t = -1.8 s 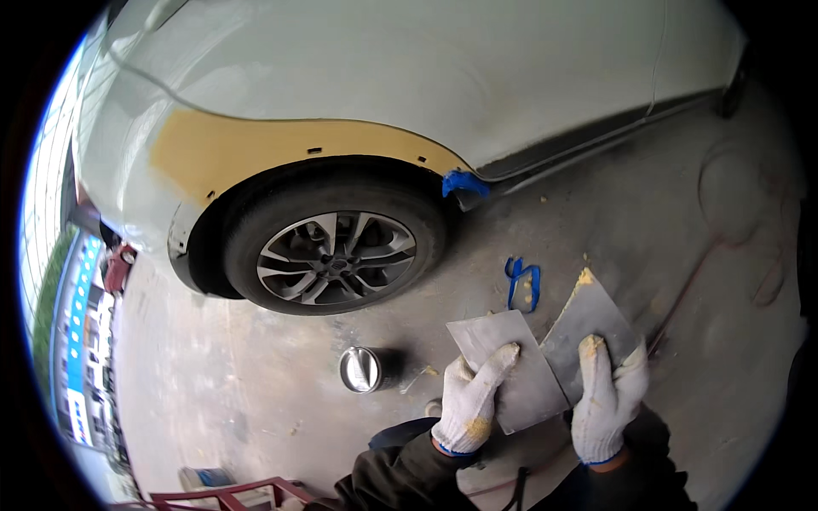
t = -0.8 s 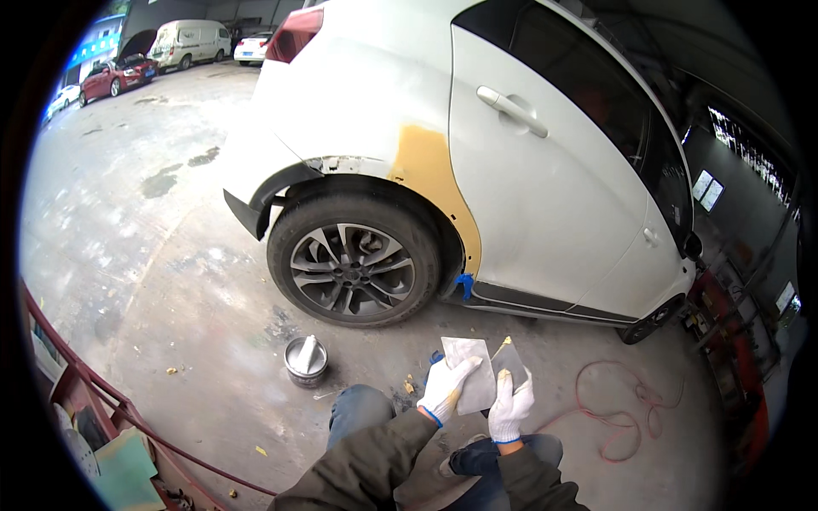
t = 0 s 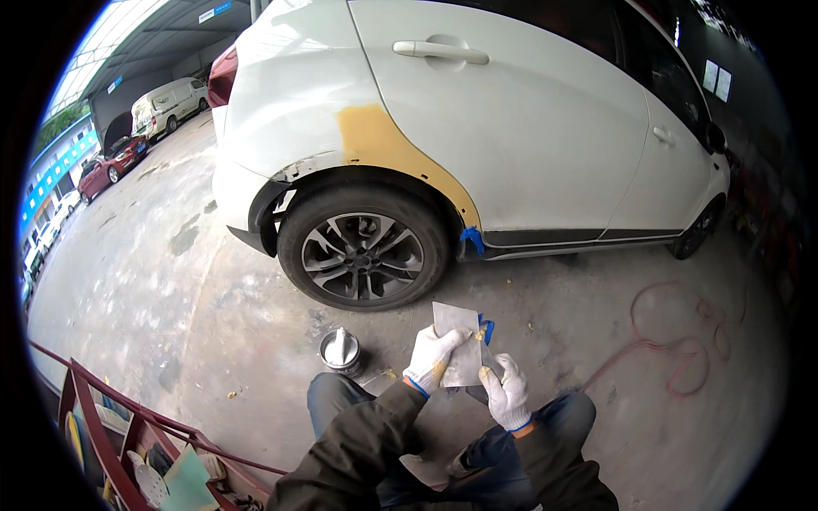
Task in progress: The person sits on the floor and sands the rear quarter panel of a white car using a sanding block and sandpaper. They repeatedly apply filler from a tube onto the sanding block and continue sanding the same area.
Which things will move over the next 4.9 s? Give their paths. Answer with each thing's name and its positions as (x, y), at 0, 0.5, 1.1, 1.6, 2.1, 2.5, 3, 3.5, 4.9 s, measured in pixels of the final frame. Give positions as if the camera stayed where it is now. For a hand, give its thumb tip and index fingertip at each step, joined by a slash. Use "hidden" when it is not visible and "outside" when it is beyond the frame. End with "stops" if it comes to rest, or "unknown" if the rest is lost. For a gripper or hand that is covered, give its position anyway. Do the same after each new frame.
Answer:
steel filler spreader blade: (458, 342) (448, 327) (455, 374) (459, 367) (450, 369) (442, 377) (444, 373) (446, 383) (479, 382)
steel filler spreader blade: (486, 364) (492, 362) (480, 370) (498, 363) (478, 377) (482, 371) (498, 389) (467, 400) (500, 388)
left hand: (464, 331)/(466, 327) (449, 318)/(449, 312) (471, 370)/(459, 373) (461, 347)/(466, 354) (445, 343)/(445, 361) (438, 353)/(440, 371) (432, 348)/(439, 359) (461, 386)/(454, 371) (472, 388)/(463, 377)
right hand: (484, 372)/(486, 362) (498, 345)/(495, 341) (484, 353)/(481, 346) (503, 367)/(501, 363) (476, 387)/(477, 371) (481, 381)/(481, 367) (506, 370)/(501, 368) (471, 381)/(469, 379) (515, 374)/(505, 372)

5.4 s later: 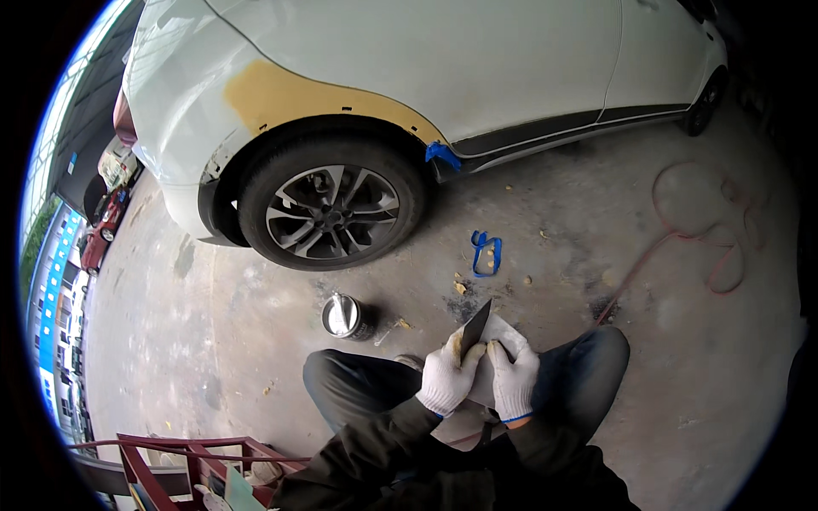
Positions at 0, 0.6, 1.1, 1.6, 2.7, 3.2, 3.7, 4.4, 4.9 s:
steel filler spreader blade: (473, 332) (426, 311) (438, 335) (416, 312) (434, 325) (427, 322) (437, 362) (441, 279) (487, 131)
steel filler spreader blade: (498, 358) (477, 345) (467, 349) (458, 331) (460, 338) (457, 331) (460, 333) (485, 267) (541, 125)
left hand: (481, 350)/(470, 330) (440, 324)/(424, 309) (442, 351)/(436, 338) (428, 327)/(418, 314) (440, 335)/(430, 321) (447, 336)/(429, 320) (442, 343)/(452, 332) (442, 274)/(445, 267) (512, 135)/(491, 143)
right hand: (494, 342)/(498, 332) (470, 328)/(470, 314) (457, 338)/(465, 324) (447, 323)/(451, 307) (452, 322)/(457, 309) (450, 320)/(452, 307) (455, 319)/(454, 310) (484, 252)/(480, 242) (531, 123)/(530, 128)

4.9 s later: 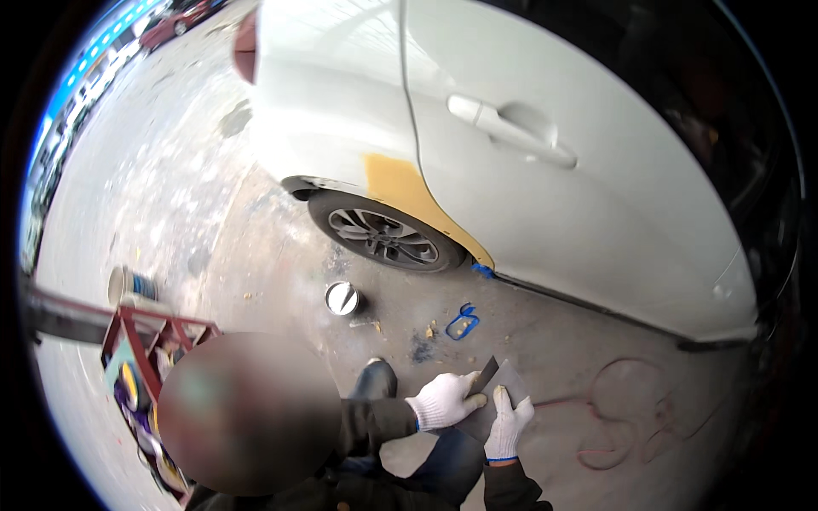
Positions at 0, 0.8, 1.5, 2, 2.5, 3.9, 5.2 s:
steel filler spreader blade: (483, 377) outside outside hidden hidden hidden hidden
steel filler spreader blade: (507, 390) outside outside hidden hidden hidden hidden
left hand: (484, 398)/(481, 378) outside unknown
right hand: (502, 389)/(506, 381) outside unknown

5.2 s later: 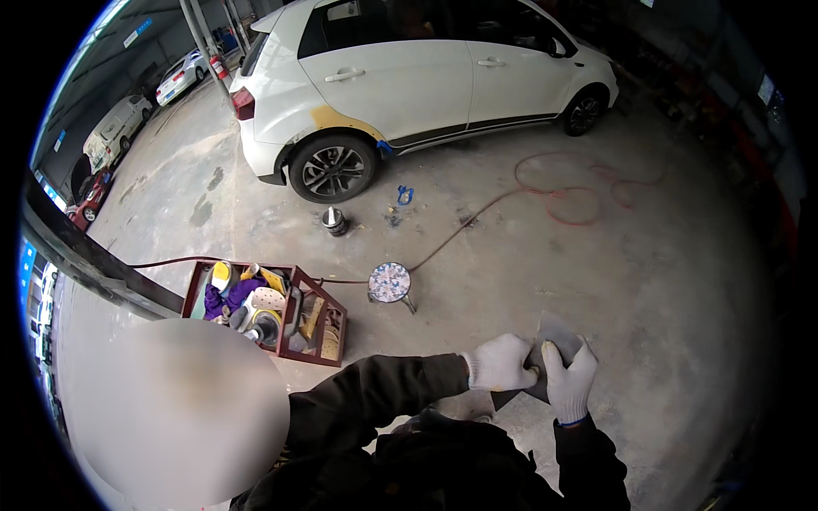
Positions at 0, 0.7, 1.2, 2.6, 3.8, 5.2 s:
steel filler spreader blade: (511, 386) (612, 339) (598, 377) (527, 352) (584, 264) (483, 127)
steel filler spreader blade: (553, 355) (611, 379) (623, 385) (566, 339) (590, 258) (498, 129)
left hand: (534, 370)/(528, 359) (620, 350)/(624, 336) (613, 368)/(617, 357) (541, 343)/(538, 328) (601, 260)/(591, 268) (493, 120)/(490, 135)
right hand: (553, 343)/(558, 337) (630, 364)/(627, 357) (632, 372)/(633, 367) (567, 327)/(567, 323) (593, 249)/(588, 245) (493, 128)/(487, 130)

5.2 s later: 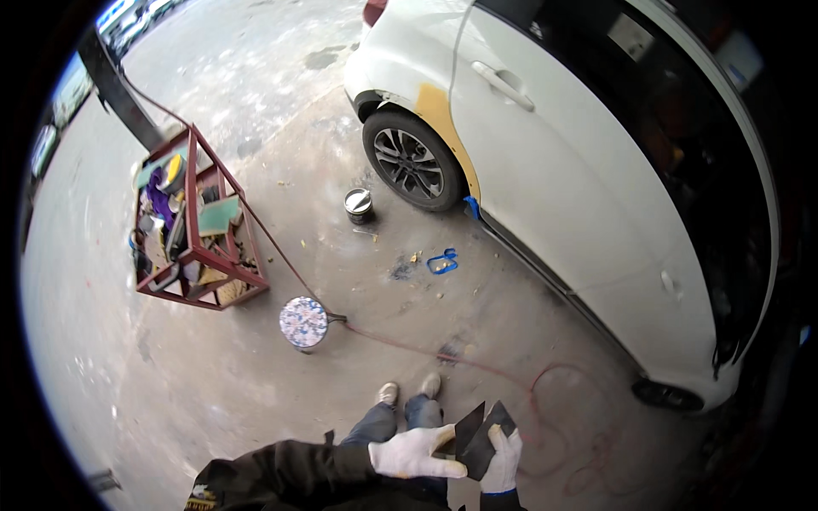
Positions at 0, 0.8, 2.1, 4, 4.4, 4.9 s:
steel filler spreader blade: (467, 432) hidden (400, 288) (394, 269) (355, 275) (369, 284)
steel filler spreader blade: (492, 438) (444, 292) (404, 261) (384, 314) (402, 278) (381, 274)
left hand: (466, 464)/(462, 441) (451, 296)/(452, 300) (408, 274)/(394, 283) (386, 263)/(384, 266) (345, 271)/(347, 272) (360, 278)/(367, 281)
right hand: (493, 428)/(491, 415) (441, 290)/(444, 289) (401, 253)/(401, 252) (389, 289)/(378, 299) (401, 255)/(400, 266) (395, 279)/(378, 269)

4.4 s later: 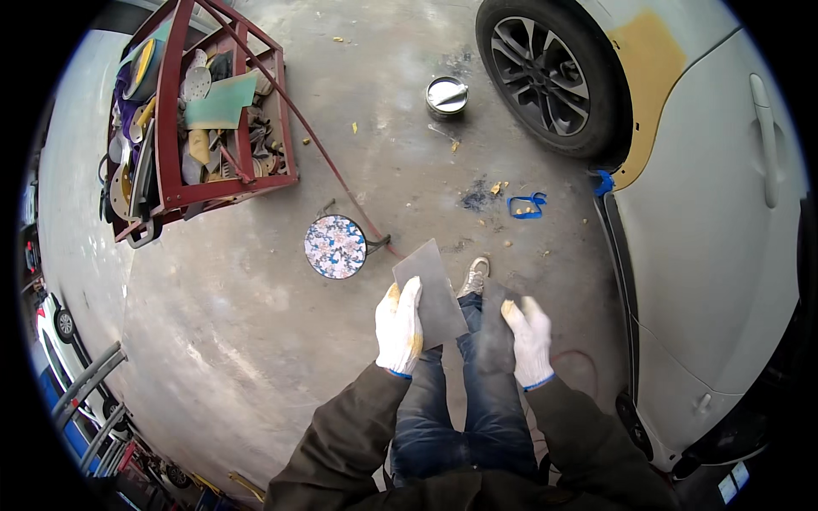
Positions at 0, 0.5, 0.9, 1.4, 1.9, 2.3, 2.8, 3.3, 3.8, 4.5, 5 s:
steel filler spreader blade: (429, 294) (446, 306) (460, 359) (478, 319) (467, 203) (469, 130) (437, 81) (436, 56) (423, 41) stops
steel filler spreader blade: (498, 332) (473, 331) (467, 309) (486, 258) (505, 199) (491, 156) (460, 104) (440, 72) (427, 61) (435, 65) (434, 64)
white hardener tube: (447, 95) (447, 95) (447, 95) (447, 95) (447, 95) (447, 95) (447, 95) (447, 95) (447, 95) (442, 106) (483, 120)
left hand: (415, 284)/(417, 276) (435, 292)/(443, 294) (471, 335)/(481, 326) (484, 296)/(486, 295) (475, 177)/(471, 201) (474, 135)/(471, 137) (433, 77)/(435, 81) (427, 57)/(428, 59) (413, 43)/(415, 43) stops
right hand: (512, 298)/(501, 302) (490, 343)/(473, 329) (486, 292)/(485, 306) (463, 265)/(445, 271) (522, 182)/(497, 165) (508, 148)/(493, 147) (475, 111)/(465, 106) (455, 110)/(444, 109) (450, 123)/(455, 131) (434, 119)/(445, 121) (478, 129)/(483, 132)

